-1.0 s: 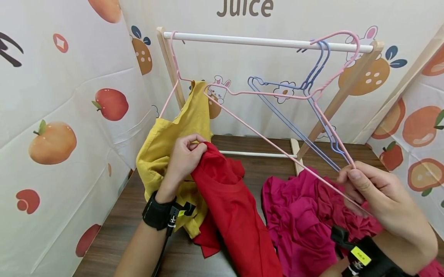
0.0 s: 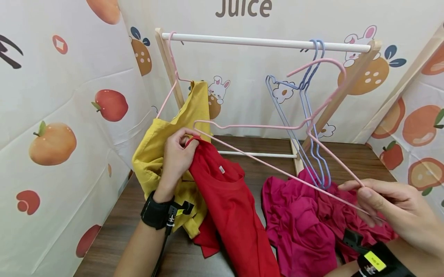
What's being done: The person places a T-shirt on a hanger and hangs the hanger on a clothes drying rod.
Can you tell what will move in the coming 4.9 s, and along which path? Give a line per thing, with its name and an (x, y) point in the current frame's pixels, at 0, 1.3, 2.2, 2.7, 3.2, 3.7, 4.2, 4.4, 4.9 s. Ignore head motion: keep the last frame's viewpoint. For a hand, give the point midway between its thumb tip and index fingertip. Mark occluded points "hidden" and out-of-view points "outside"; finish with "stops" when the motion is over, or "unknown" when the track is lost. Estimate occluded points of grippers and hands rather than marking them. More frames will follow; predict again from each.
pink hanger: (295, 146) (278, 157) (274, 159) (257, 163) (247, 163) stops
left hand: (198, 138) (196, 135) (201, 138) (217, 146) (222, 150) (225, 149) (225, 147) (223, 147) (217, 144)
right hand: (357, 191) (347, 204) (341, 207) (324, 205) (312, 202) (314, 201) (317, 205) (326, 213) (283, 200)

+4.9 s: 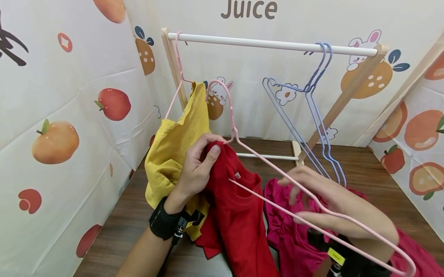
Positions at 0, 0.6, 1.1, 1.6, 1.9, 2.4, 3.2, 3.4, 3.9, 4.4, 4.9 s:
red T-shirt: (237, 212) (239, 211) (239, 211) (243, 207) (250, 207) (259, 204) (265, 203) stops
pink hanger: (253, 165) (253, 165) (246, 160) (234, 146) (233, 144) (233, 140) (227, 137) (226, 137) (227, 138) (227, 140) (232, 147)
left hand: (223, 145) (220, 144) (215, 139) (202, 130) (201, 129) (203, 130) (203, 132) (204, 133) (208, 134) (211, 136) (219, 142)
right hand: (289, 202) (258, 192) (270, 194) (277, 197) (285, 192) (322, 192) (333, 188) (329, 183) (338, 192) (342, 193) (344, 192)

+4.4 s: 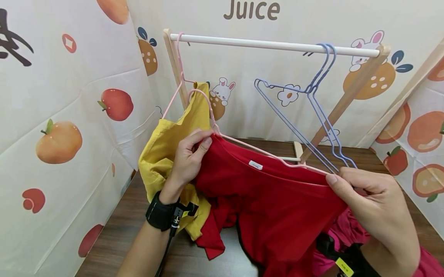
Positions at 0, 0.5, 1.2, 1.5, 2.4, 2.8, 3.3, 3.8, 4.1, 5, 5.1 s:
pink hanger: (229, 140) (234, 148) (241, 153) (241, 152) (238, 148) (247, 141) (263, 139) (263, 136) (257, 134) (251, 127) (253, 126)
left hand: (213, 137) (221, 143) (233, 151) (231, 150) (227, 145) (224, 142) (220, 140) (213, 138) (207, 135) stops
right hand: (345, 194) (347, 193) (325, 174) (311, 168) (285, 176) (300, 176) (316, 177) (318, 180) (322, 182) (352, 191) (354, 187)

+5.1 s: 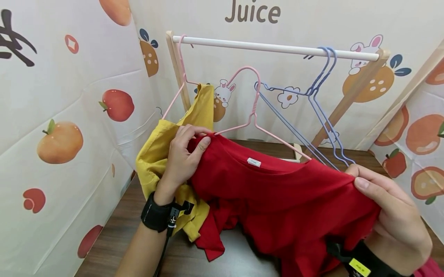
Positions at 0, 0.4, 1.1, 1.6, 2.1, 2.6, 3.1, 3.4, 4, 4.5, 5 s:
red T-shirt: (276, 204) (283, 201) (287, 188) (272, 172) (254, 160) (244, 152) (238, 156) (234, 156) (235, 148) (229, 171) (230, 172)
pink hanger: (255, 128) (265, 123) (278, 100) (275, 84) (272, 74) (267, 73) (251, 80) (237, 86) (230, 86) (230, 88) (222, 87)
left hand: (210, 135) (208, 135) (214, 142) (220, 146) (222, 148) (223, 150) (225, 151) (225, 151) (222, 148) (208, 154) (199, 152)
right hand: (355, 188) (368, 184) (365, 168) (339, 159) (308, 153) (285, 149) (265, 151) (250, 153) (217, 165) (224, 171) (307, 148)

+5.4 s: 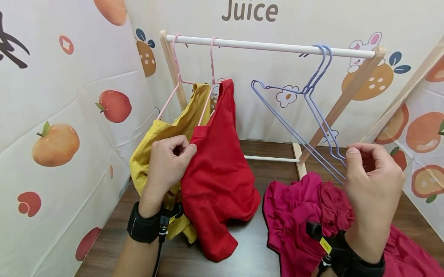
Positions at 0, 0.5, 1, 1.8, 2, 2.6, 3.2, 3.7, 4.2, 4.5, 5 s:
blue hanger: (300, 115) (300, 115) (300, 115) (299, 114) (304, 107) (312, 104) (311, 106) (316, 105) stops
magenta T-shirt: (293, 219) (293, 219) (293, 219) (293, 219) (293, 219) (293, 219) (293, 219) (293, 219) (293, 219) (301, 226) (298, 225)
left hand: (186, 151) (183, 150) (177, 153) (201, 151) (211, 156) (255, 182) (284, 199) (312, 186) (327, 190) (317, 188) (300, 187)
right hand: (355, 148) (349, 152) (336, 156) (329, 155) (332, 157) (350, 165) stops

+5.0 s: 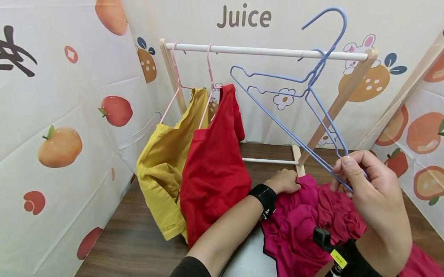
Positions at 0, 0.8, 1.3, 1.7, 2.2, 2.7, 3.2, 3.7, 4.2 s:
blue hanger: (300, 106) (303, 107) (308, 108) (308, 109) (310, 109) (309, 115) (301, 123) (304, 125) (305, 138)
magenta T-shirt: (293, 225) (289, 220) (288, 217) (287, 214) (283, 221) (277, 217) (275, 213) (276, 213) (277, 210)
left hand: (299, 188) (282, 168) (271, 151) (265, 143) (249, 141) (248, 141) (237, 140) (233, 146) (227, 136)
right hand: (342, 166) (343, 167) (350, 168) (351, 168) (357, 170) (360, 174) (363, 178) (370, 182) (382, 183)

